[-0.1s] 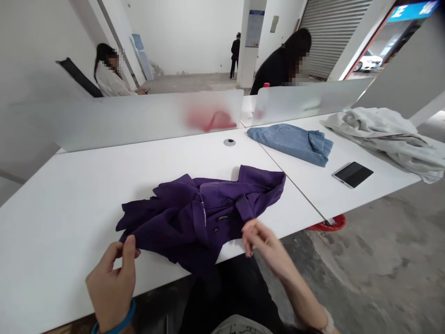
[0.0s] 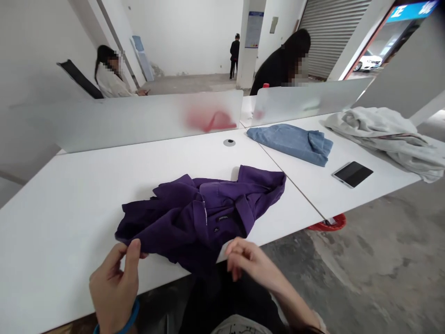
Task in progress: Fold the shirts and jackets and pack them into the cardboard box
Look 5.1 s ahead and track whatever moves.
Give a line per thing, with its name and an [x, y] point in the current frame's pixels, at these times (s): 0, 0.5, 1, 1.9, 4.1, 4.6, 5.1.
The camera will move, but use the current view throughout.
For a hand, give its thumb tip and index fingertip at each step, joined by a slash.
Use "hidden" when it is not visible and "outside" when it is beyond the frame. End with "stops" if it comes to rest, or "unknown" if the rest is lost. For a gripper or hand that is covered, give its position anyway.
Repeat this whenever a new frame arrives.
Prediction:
purple button-up shirt: [202, 216] [220, 223] [211, 215] [236, 205] [223, 215] [231, 212] [230, 212]
left hand: [139, 241]/[139, 259] [226, 278]/[229, 289] [178, 216]/[176, 208] [238, 236]/[241, 238] unknown
right hand: [229, 251]/[227, 254] [252, 250]/[248, 244] unknown

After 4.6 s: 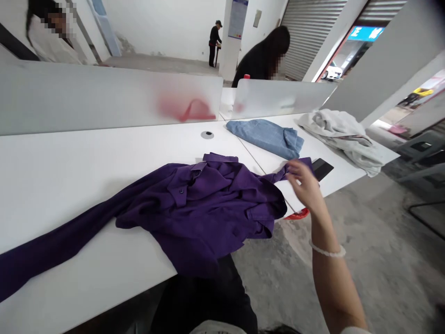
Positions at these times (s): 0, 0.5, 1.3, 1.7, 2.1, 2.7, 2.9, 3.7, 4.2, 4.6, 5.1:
purple button-up shirt: [205, 212] [206, 211] [204, 242] [190, 221] [182, 207] [184, 204] [184, 207] [182, 209] [185, 214] [183, 199] [182, 224]
right hand: [287, 176]/[287, 160] [272, 202]/[281, 192] [282, 257]/[262, 248] [214, 190]/[207, 181] [196, 162]/[192, 157] [215, 144]/[209, 146] [192, 152]/[190, 144] [191, 174]/[188, 177] [209, 158]/[197, 160] [202, 141]/[204, 144] [193, 149]/[196, 153]

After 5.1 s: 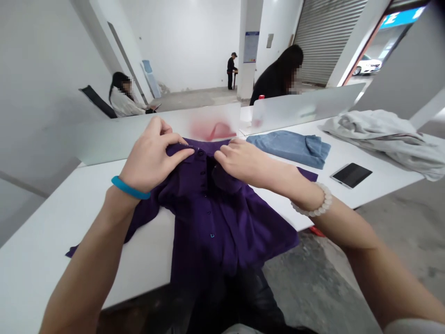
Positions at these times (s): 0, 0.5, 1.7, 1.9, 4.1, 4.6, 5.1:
purple button-up shirt: [216, 213] [220, 225] [217, 218] [215, 192] [211, 208] [210, 209] [205, 203]
left hand: [194, 148]/[187, 148] [204, 172]/[189, 172] [189, 185]/[177, 176] [210, 188]/[210, 181] unknown
right hand: [220, 162]/[222, 165] [230, 185]/[231, 185] [201, 150]/[201, 145] [183, 110]/[180, 109] [199, 149]/[203, 149] stops

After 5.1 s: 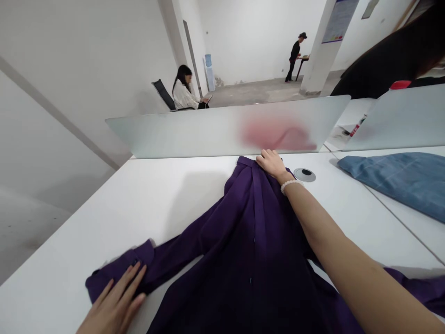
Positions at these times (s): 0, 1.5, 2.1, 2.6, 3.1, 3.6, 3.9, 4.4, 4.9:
purple button-up shirt: [254, 260] [239, 257] [250, 292] [247, 261] [243, 258] [245, 265] [247, 271] [242, 255] [244, 258]
right hand: [257, 160]/[259, 161] outside outside outside outside unknown

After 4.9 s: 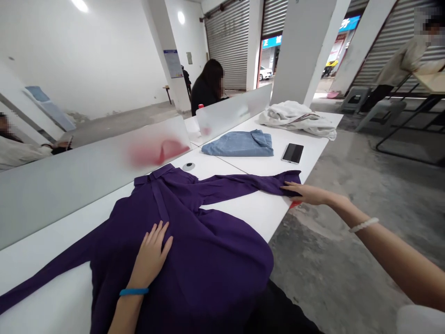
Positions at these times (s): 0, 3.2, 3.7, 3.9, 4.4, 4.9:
purple button-up shirt: [177, 249] [192, 233] [190, 241] [188, 243] [178, 251] [177, 260]
left hand: [170, 238]/[168, 223] [164, 182]/[158, 184] [159, 181]/[154, 183] [160, 186]/[152, 184] [180, 297]/[184, 297] outside

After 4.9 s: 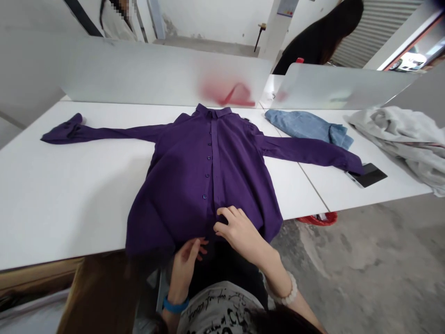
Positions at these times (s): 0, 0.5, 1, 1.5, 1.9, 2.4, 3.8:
left hand: [201, 241]/[204, 242] [197, 237]/[203, 243] [200, 237]/[206, 243] [213, 242]/[215, 257] [211, 246]/[209, 261] [215, 252]/[216, 268] [117, 281]/[128, 265]
right hand: [217, 232]/[217, 232] [217, 232]/[216, 237] [216, 230]/[211, 235] [212, 235]/[207, 236] [210, 150]/[212, 149] [210, 140]/[216, 147] unknown

